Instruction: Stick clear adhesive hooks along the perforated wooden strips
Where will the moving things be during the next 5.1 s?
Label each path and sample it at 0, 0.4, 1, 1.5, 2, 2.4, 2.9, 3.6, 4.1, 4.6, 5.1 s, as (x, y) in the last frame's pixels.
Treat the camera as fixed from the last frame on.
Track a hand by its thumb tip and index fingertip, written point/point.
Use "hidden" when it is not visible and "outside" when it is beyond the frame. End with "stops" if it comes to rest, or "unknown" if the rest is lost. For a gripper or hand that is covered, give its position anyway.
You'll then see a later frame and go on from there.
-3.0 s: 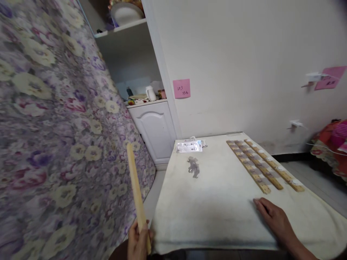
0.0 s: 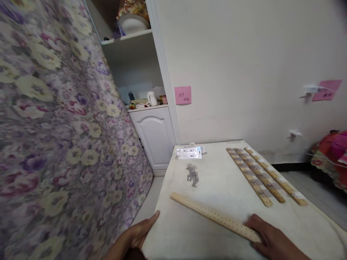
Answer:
perforated wooden strip: (220, 219) (219, 217) (215, 210) (220, 208) (224, 209) (229, 214) (223, 212) (229, 214) stops
clear adhesive hook: hidden hidden hidden hidden hidden hidden hidden (194, 183) (194, 187) (175, 208) (177, 207)
left hand: (159, 211)/(166, 226) (161, 209)/(164, 225) (168, 203)/(169, 198) (171, 201)/(173, 197) (172, 208)/(175, 207) (172, 212)/(176, 214) (172, 209)/(176, 208) (175, 216)/(180, 207) (176, 211)/(178, 204) (171, 203)/(175, 207) (171, 206)/(174, 213)
right hand: (257, 246)/(245, 229) (255, 241)/(246, 226) (252, 225)/(242, 216) (275, 227)/(271, 215) (279, 218)/(277, 206) (282, 219)/(281, 209) (242, 201)/(242, 198) (200, 181)/(196, 181) (197, 186)/(195, 187) (176, 207)/(180, 207) (179, 203)/(180, 202)

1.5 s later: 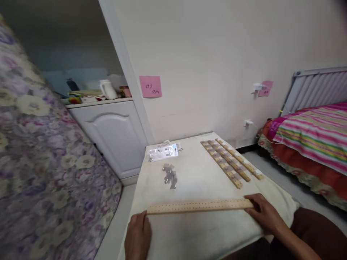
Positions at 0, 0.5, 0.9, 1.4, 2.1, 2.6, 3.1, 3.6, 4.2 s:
perforated wooden strip: (202, 206) (206, 206) (210, 209) (206, 211) (212, 211) stops
clear adhesive hook: hidden hidden hidden hidden (172, 188) (172, 193) (150, 228) (152, 226) (153, 228)
left hand: (147, 219)/(148, 212) (148, 229)/(152, 225) (149, 234)/(154, 234) (147, 230)/(153, 226) (152, 236)/(158, 223) (153, 231)/(156, 220) (146, 224)/(152, 226) (147, 227)/(151, 234) (144, 230)/(150, 229)
right hand: (249, 208)/(244, 198) (250, 199)/(247, 189) (252, 199)/(250, 190) (222, 194)/(221, 190) (179, 184)/(174, 184) (176, 190)/(174, 192) (153, 226)/(158, 224) (156, 219)/(158, 217) (159, 219)/(161, 216)

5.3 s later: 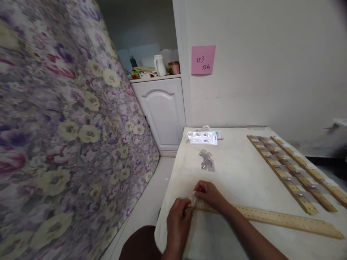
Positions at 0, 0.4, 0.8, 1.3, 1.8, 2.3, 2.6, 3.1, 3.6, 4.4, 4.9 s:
perforated wooden strip: (261, 215) (261, 215) (261, 215) (261, 215) (261, 215) (256, 214) (258, 215) (247, 219) (240, 216) (231, 212) (223, 209)
clear adhesive hook: (194, 200) (194, 201) (194, 202) (194, 201) (195, 200) (191, 180) stops
left hand: (191, 208)/(193, 203) (191, 208)/(193, 204) (191, 207)/(193, 204) (192, 207)/(193, 205) (191, 207)/(192, 203) (185, 205)/(188, 201) (184, 202)/(186, 198) (183, 200)/(185, 194) (180, 182)/(183, 181) (180, 185)/(183, 184) (178, 184)/(180, 182)
right hand: (197, 195)/(197, 194) (198, 195)/(197, 194) (197, 200)/(196, 193) (197, 200)/(195, 191) (202, 193)/(201, 188) (260, 222)/(252, 209) (262, 222)/(254, 214) (249, 224)/(244, 216) (246, 225)/(243, 214) (234, 218)/(234, 213) (221, 181)/(221, 183)

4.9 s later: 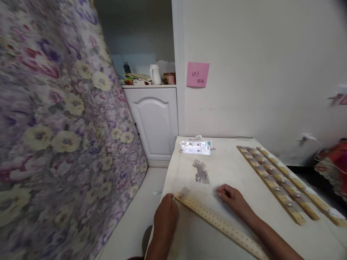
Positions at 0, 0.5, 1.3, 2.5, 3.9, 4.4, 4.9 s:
clear adhesive hook: hidden (202, 172) (198, 198) (195, 203) stops
left hand: (172, 200)/(175, 197) (174, 199)/(176, 197) (190, 205)/(193, 203) (188, 206)/(189, 215) (193, 213)/(194, 214) stops
right hand: (218, 195)/(218, 197) (204, 172)/(205, 173) (199, 196)/(202, 198) (201, 199)/(203, 200) (201, 202)/(198, 198) stops

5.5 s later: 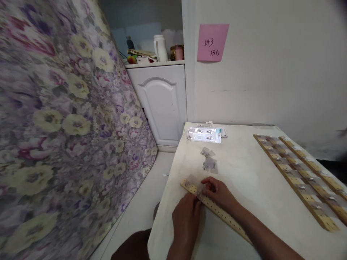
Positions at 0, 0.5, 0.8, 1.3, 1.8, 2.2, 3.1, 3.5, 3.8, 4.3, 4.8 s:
perforated wooden strip: (228, 219) (228, 219) (228, 219) (228, 219) (228, 219) (228, 219) (228, 219) (228, 219) (238, 225) (228, 220) (217, 213)
clear adhesive hook: (199, 190) (199, 190) (199, 190) (199, 190) (199, 190) (200, 189) (199, 189) (189, 178) stops
left hand: (198, 200)/(199, 202) (197, 201)/(199, 201) (197, 201)/(199, 201) (198, 202)/(200, 201) (194, 202)/(197, 203) (193, 201)/(196, 196) (193, 201)/(197, 196) (190, 200)/(192, 193) (188, 200)/(189, 191) (188, 199)/(188, 190) (191, 200)/(194, 197)
right hand: (205, 191)/(202, 185) (204, 192)/(202, 185) (204, 192)/(202, 184) (204, 193)/(202, 184) (203, 193)/(202, 184) (204, 189)/(203, 184) (203, 191)/(203, 185) (242, 222)/(239, 211) (264, 253)/(261, 243) (240, 239)/(243, 236) (228, 189)/(227, 187)

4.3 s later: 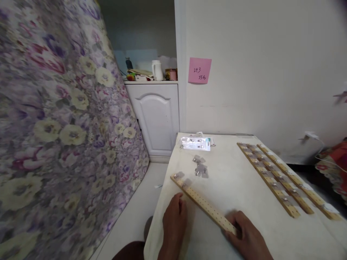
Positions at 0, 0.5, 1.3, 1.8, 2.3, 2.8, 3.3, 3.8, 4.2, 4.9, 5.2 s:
perforated wooden strip: (219, 218) (209, 213) stops
clear adhesive hook: hidden hidden (204, 168) (210, 162) (190, 189) (191, 193) stops
left hand: (183, 201)/(183, 194) (186, 201)/(189, 200) (186, 200)/(189, 199) (186, 199)/(189, 197) (185, 202)/(188, 202) (187, 201)/(189, 202) (189, 200)/(191, 201) stops
right hand: (229, 232)/(231, 230) (218, 189)/(217, 189) (207, 166)/(209, 169) (214, 161)/(214, 164) (193, 187)/(192, 185) (195, 192)/(193, 188) stops

